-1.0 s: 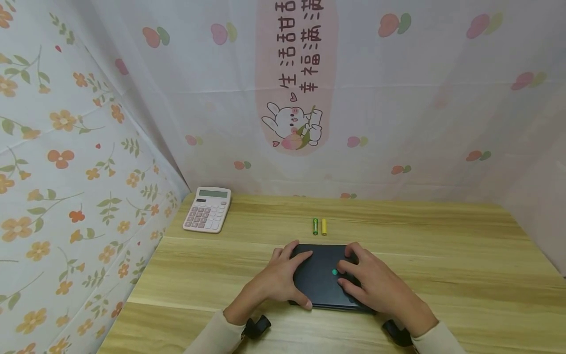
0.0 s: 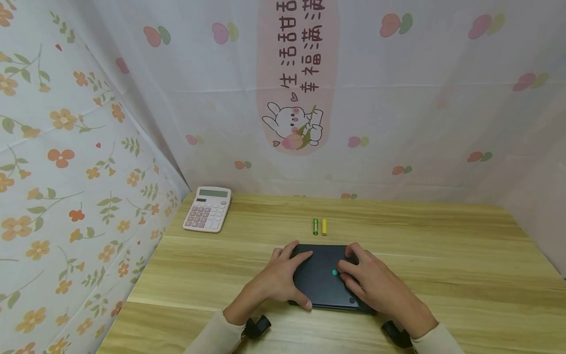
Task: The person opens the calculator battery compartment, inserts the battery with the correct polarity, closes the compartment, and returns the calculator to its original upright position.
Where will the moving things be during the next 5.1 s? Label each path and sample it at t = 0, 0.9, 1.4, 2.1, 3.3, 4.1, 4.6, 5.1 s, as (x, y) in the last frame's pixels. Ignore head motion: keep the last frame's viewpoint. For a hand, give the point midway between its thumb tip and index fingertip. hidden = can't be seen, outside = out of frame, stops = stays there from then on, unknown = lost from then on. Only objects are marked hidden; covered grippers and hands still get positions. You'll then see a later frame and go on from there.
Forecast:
black battery cover: hidden (354, 274) (353, 270) (355, 270) (360, 269) (368, 264) (376, 261) (383, 259)
right hand: (342, 277) (349, 281) (349, 273) (352, 274) (356, 271) (367, 266) (375, 264) (383, 262)

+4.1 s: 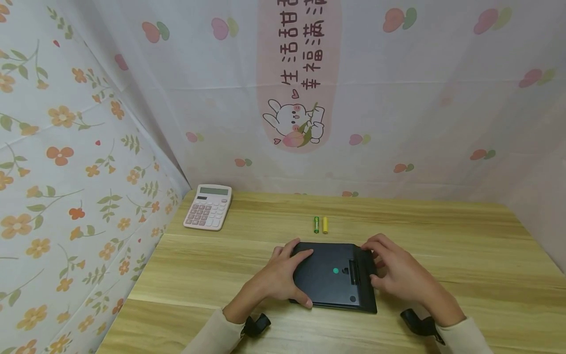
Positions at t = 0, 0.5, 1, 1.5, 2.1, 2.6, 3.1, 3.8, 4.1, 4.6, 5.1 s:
black battery cover: (369, 263) (377, 260) (384, 258) (391, 256) (400, 256) (408, 255) (411, 257) stops
right hand: (369, 265) (377, 262) (384, 260) (391, 260) (399, 259) (406, 259) (410, 261) (413, 260) stops

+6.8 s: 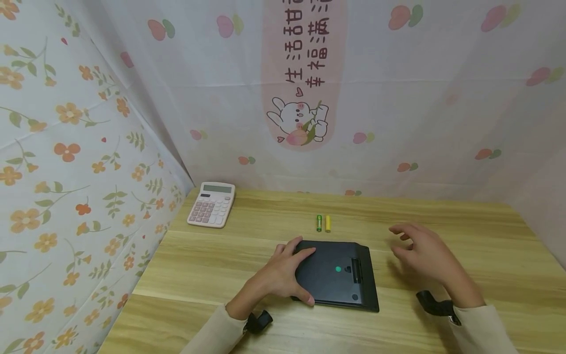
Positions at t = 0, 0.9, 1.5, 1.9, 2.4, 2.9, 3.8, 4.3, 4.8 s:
yellow battery: (328, 223) (328, 223) (328, 223) (328, 223) (328, 223) (332, 222) (339, 220) (343, 219) (354, 219)
right hand: (394, 240) (354, 221) (336, 217) (331, 221) (329, 224) (333, 224) (339, 222) (344, 220) (355, 221)

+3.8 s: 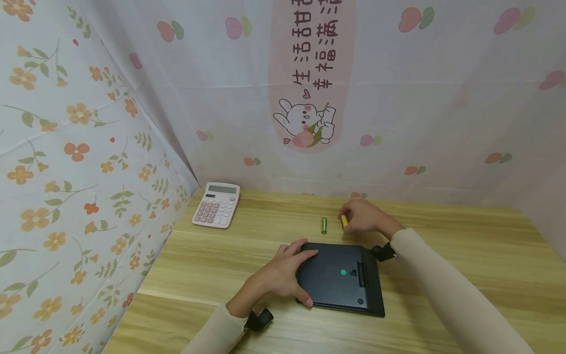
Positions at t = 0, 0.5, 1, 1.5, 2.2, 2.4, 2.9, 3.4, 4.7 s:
yellow battery: (344, 222) (349, 222) (360, 222) (368, 228) (382, 237) (385, 240) (387, 245) (384, 247) (382, 252)
right hand: (345, 225) (350, 223) (361, 224) (369, 229) (382, 237) (385, 240) (388, 245) (385, 248) (383, 254)

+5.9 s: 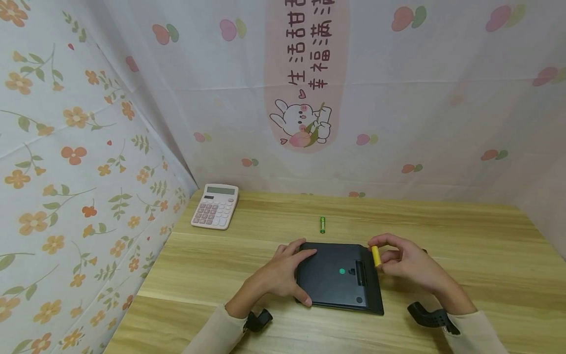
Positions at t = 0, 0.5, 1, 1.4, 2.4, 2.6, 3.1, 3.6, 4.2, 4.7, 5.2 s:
yellow battery: (376, 257) (374, 259) (374, 260) (375, 259) (371, 257) (373, 252) (383, 259) (378, 262) (368, 265) (362, 267) (360, 269)
right hand: (378, 258) (376, 262) (376, 264) (375, 264) (374, 258) (375, 251) (376, 248) (372, 250) (367, 254) (361, 257) (357, 260)

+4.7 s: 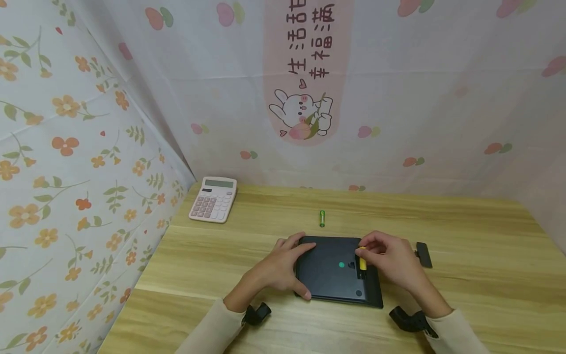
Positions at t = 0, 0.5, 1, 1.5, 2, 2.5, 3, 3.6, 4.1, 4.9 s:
right hand: (361, 251) (357, 255) (359, 256) (359, 256) (359, 257) (361, 262) (361, 272) (362, 277) stops

